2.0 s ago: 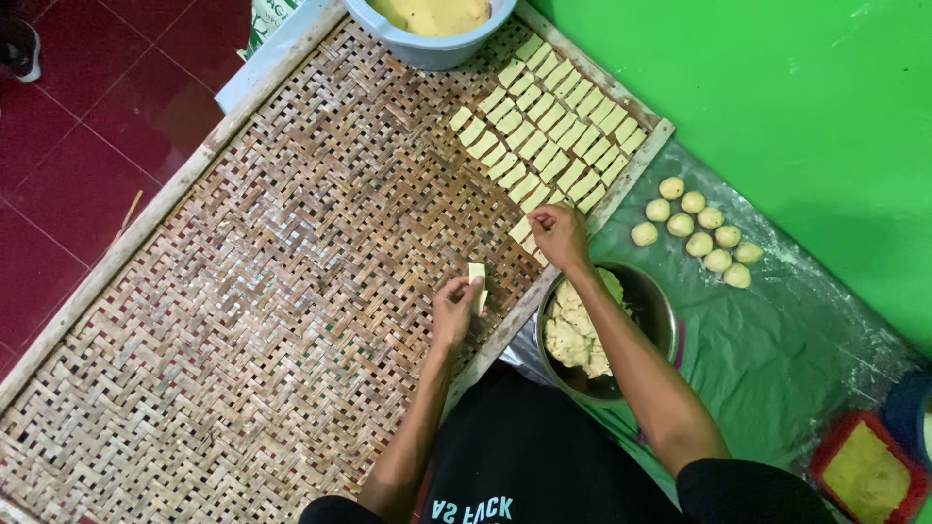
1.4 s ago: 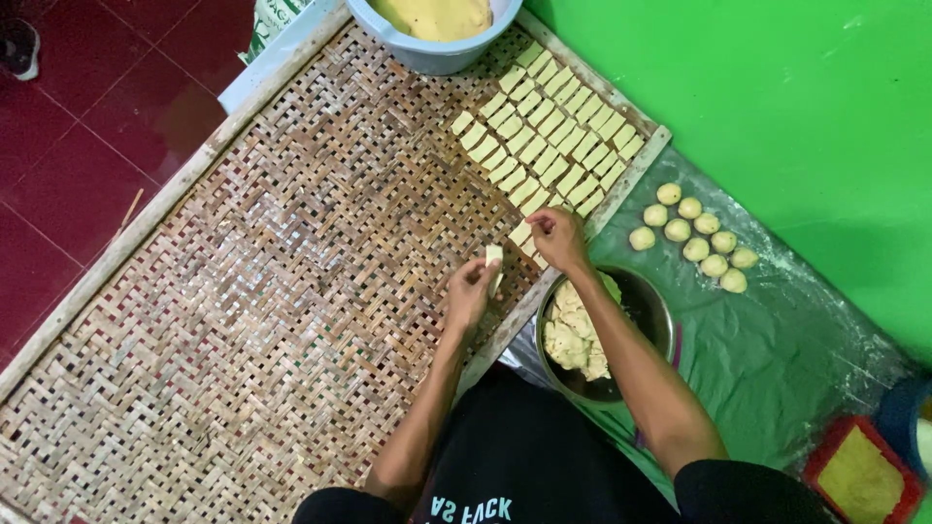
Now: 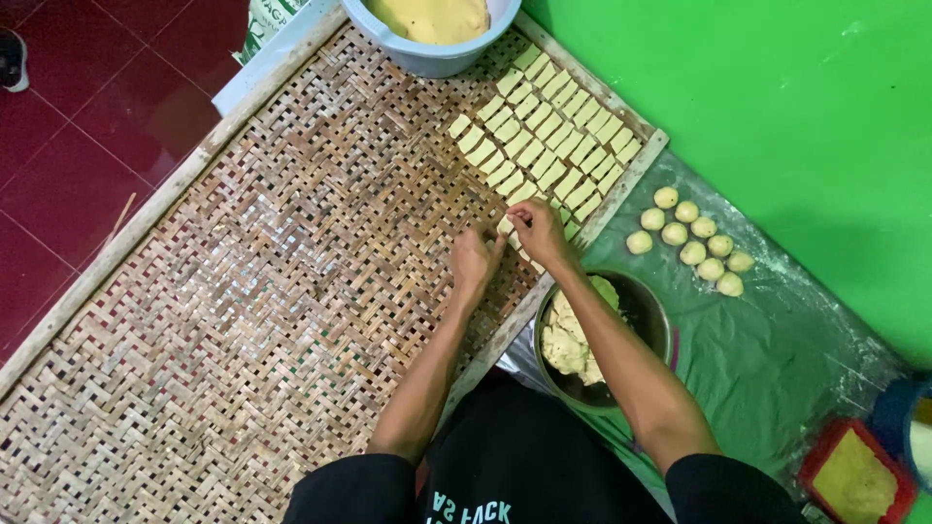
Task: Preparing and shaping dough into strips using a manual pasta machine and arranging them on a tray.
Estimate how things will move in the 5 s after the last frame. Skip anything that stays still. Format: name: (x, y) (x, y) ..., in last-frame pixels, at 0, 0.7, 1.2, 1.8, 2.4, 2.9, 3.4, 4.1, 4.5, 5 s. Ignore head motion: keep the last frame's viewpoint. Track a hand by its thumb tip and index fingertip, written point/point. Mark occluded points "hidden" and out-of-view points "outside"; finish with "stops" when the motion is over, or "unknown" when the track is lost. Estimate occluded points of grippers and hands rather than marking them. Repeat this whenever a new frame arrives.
short cut dough strip: hidden (472, 260) (486, 221) (488, 210) (484, 211) (484, 211) (484, 211) hidden hidden hidden
pale yellow dough portion: (639, 242) (639, 242) (639, 242) (639, 242) (639, 242) (625, 245) (657, 420) outside outside outside
left hand: (505, 241)/(500, 243) (481, 262)/(471, 242) (493, 228)/(481, 218) (488, 219)/(475, 205) (462, 232)/(458, 224) (489, 322)/(494, 316) (647, 417)/(609, 373) outside outside outside
right hand: (509, 219)/(509, 213) (522, 213)/(519, 205) (500, 219)/(500, 213) (500, 208)/(501, 204) (602, 213)/(605, 201) (611, 249)/(625, 235) (641, 424)/(649, 410) outside outside outside

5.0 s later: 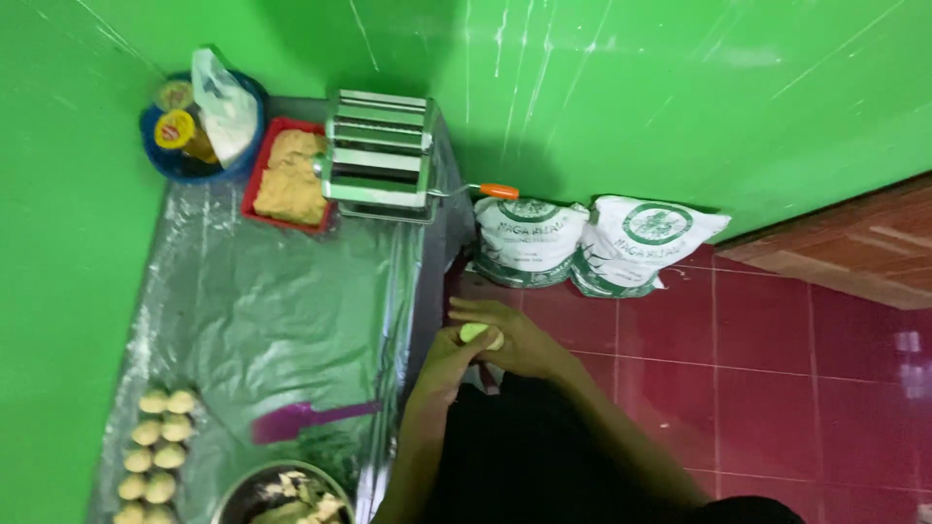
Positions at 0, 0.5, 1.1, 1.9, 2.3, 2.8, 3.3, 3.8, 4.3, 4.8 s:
pale yellow dough portion: (481, 336) (444, 334) (440, 322) (446, 321) (441, 324) (438, 328) (427, 318) (431, 322) (417, 315) (418, 318)
left hand: (497, 328)/(490, 342) (464, 326)/(458, 333) (452, 320)/(446, 325) (444, 310)/(451, 317) (428, 306)/(442, 315) (455, 323)/(444, 326) (456, 317)/(446, 318) (450, 318)/(448, 317) (432, 314)/(429, 317) (424, 309)/(427, 314)
right hand: (472, 355)/(456, 314) (426, 346)/(410, 310) (436, 328)/(410, 308) (430, 340)/(416, 297) (420, 354)/(414, 304) (431, 341)/(414, 310) (425, 338)/(412, 293) (424, 343)/(408, 300) (431, 327)/(425, 302) (432, 320)/(432, 305)

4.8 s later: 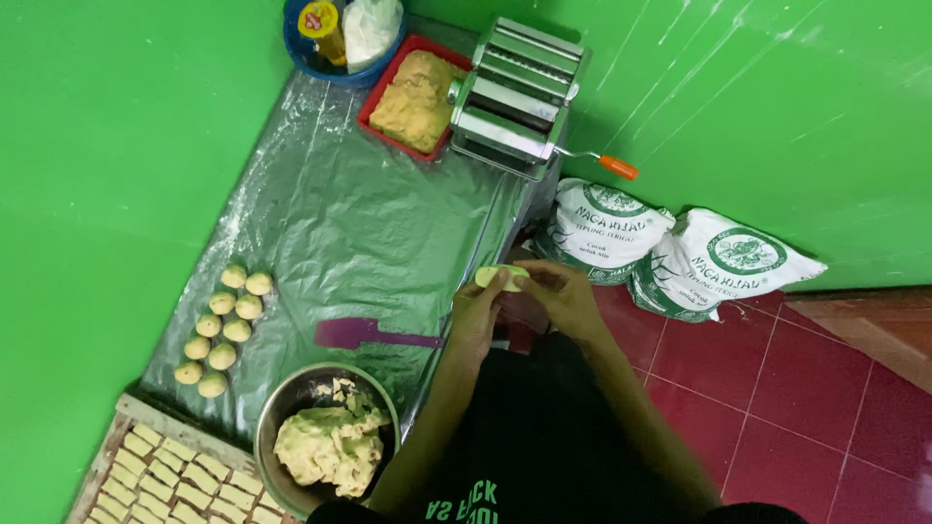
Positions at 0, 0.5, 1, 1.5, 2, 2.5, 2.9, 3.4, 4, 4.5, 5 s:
pale yellow dough portion: (501, 277) (520, 278) (528, 286) (525, 275) (570, 234) (561, 179) (531, 120) (521, 115) (510, 110) stops
pasta machine crank with orange handle: (619, 167) (619, 167) (619, 167) (619, 167) (619, 167) (619, 167) (619, 167) (619, 167) (627, 171) (595, 210) (611, 230)
left hand: (507, 269)/(505, 276) (512, 279)/(509, 279) (522, 283)/(522, 283) (520, 274)/(518, 275) (554, 239)/(557, 237) (541, 191)/(541, 195) (514, 139)/(507, 138) (527, 137)/(512, 96) (519, 122)/(502, 99) (516, 125)/(501, 103) (518, 121)/(497, 106)
right hand: (515, 283)/(517, 268) (537, 274)/(534, 266) (538, 272)/(533, 267) (522, 276)/(520, 262) (569, 227)/(571, 240) (570, 166)/(571, 177) (530, 103)/(542, 111) (512, 125)/(516, 110) (587, 204)/(596, 187) (571, 230)/(586, 211) (587, 237)/(607, 248)

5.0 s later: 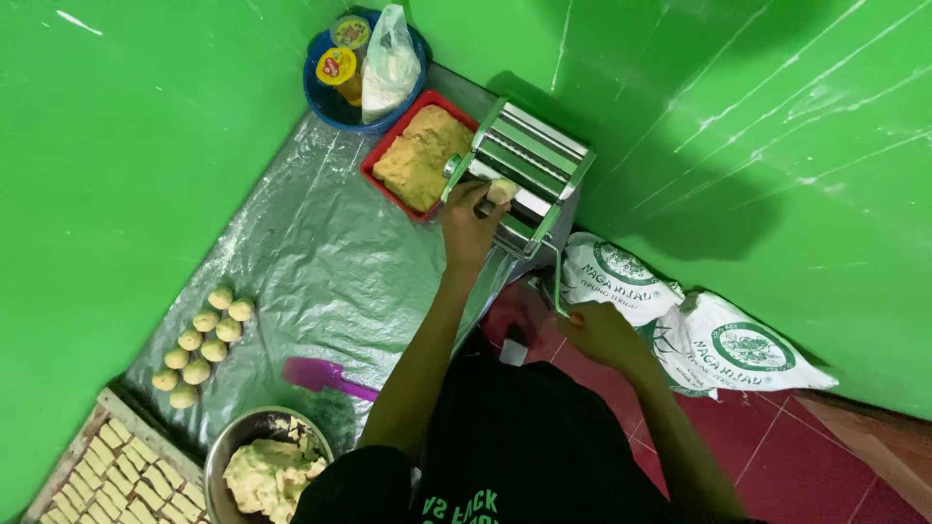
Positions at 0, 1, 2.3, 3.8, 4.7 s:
pale yellow dough portion: (501, 192) (527, 190) (517, 184) (492, 217) (485, 224)
pasta machine crank with orange handle: (585, 323) (647, 229) (639, 266) (588, 296) (661, 225)
left hand: (510, 204)/(492, 188) (502, 208)/(515, 205) (502, 216)/(496, 212) (504, 204)/(491, 218) (506, 202)/(482, 219)
right hand: (563, 322)/(582, 336) (625, 227)/(625, 223) (622, 277)/(631, 290) (568, 296)/(583, 313) (633, 240)/(668, 243)

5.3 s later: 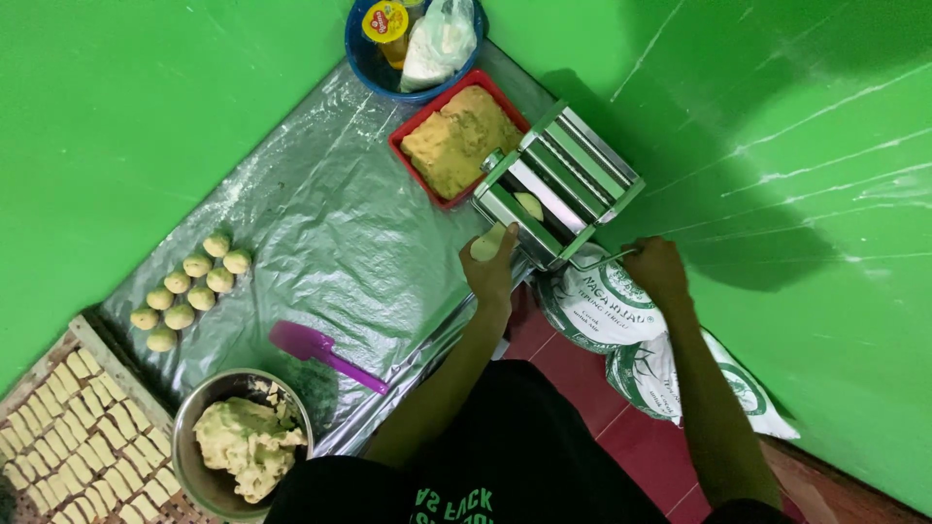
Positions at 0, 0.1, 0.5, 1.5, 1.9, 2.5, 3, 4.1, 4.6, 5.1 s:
pale yellow dough portion: (489, 243) (487, 242) (491, 244) (501, 260) (502, 254) (503, 248) (432, 288) (440, 287) (432, 294) (396, 312)
pasta machine crank with orange handle: (647, 258) (633, 260) (592, 288) (662, 305) (692, 251) (618, 313) (599, 339) (593, 364) stops
left hand: (518, 224)/(479, 238) (517, 224)/(479, 240) (515, 221)/(482, 239) (484, 265)/(476, 270) (482, 271)/(477, 273) (475, 273)/(472, 266) (407, 304)/(403, 297) (389, 323)/(393, 320) (398, 320)/(405, 316) (399, 323)/(406, 315)
right hand: (624, 254)/(628, 260) (611, 255)/(623, 266) (570, 290)/(588, 296) (633, 305)/(658, 321) (669, 250)/(662, 245) (590, 308)/(603, 327) (577, 326)/(599, 354) (486, 259)/(500, 239) (466, 265)/(474, 262) (379, 337)/(376, 332)

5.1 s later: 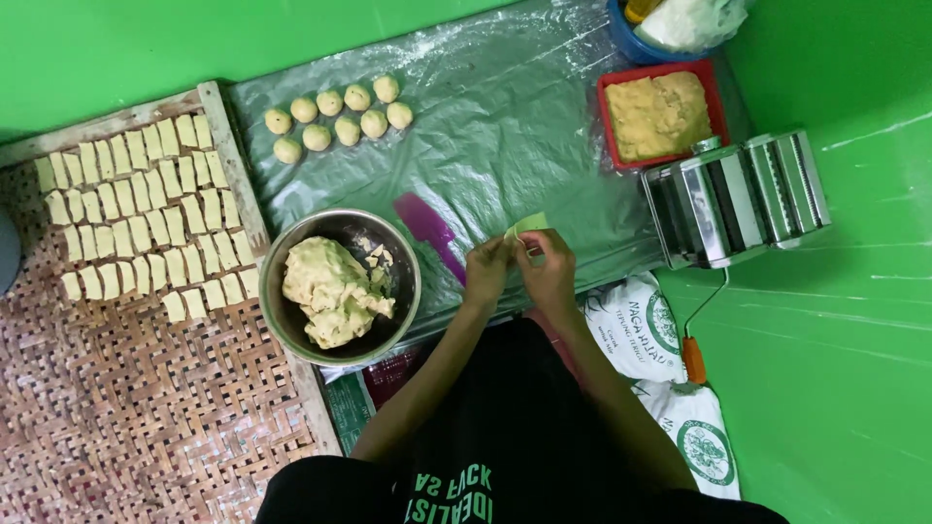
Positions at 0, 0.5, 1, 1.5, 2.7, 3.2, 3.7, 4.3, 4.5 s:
pale yellow dough portion: (527, 229) (516, 239) (548, 265) (558, 274) (560, 275) stops
left hand: (507, 242)/(515, 238) (503, 242)/(508, 239) (528, 254)/(525, 255) (535, 262)/(527, 255) (560, 289)/(560, 275) (553, 274)/(548, 251) (553, 265)/(534, 241) (549, 269)/(538, 262) (551, 273)/(540, 266)
right hand: (516, 242)/(520, 235) (540, 258)/(541, 246) (563, 260)/(551, 259) (581, 258)/(568, 275) (589, 271)/(592, 251) (575, 273)/(574, 262) (575, 277)/(579, 264) (576, 280)/(575, 269) (578, 272)/(576, 265)

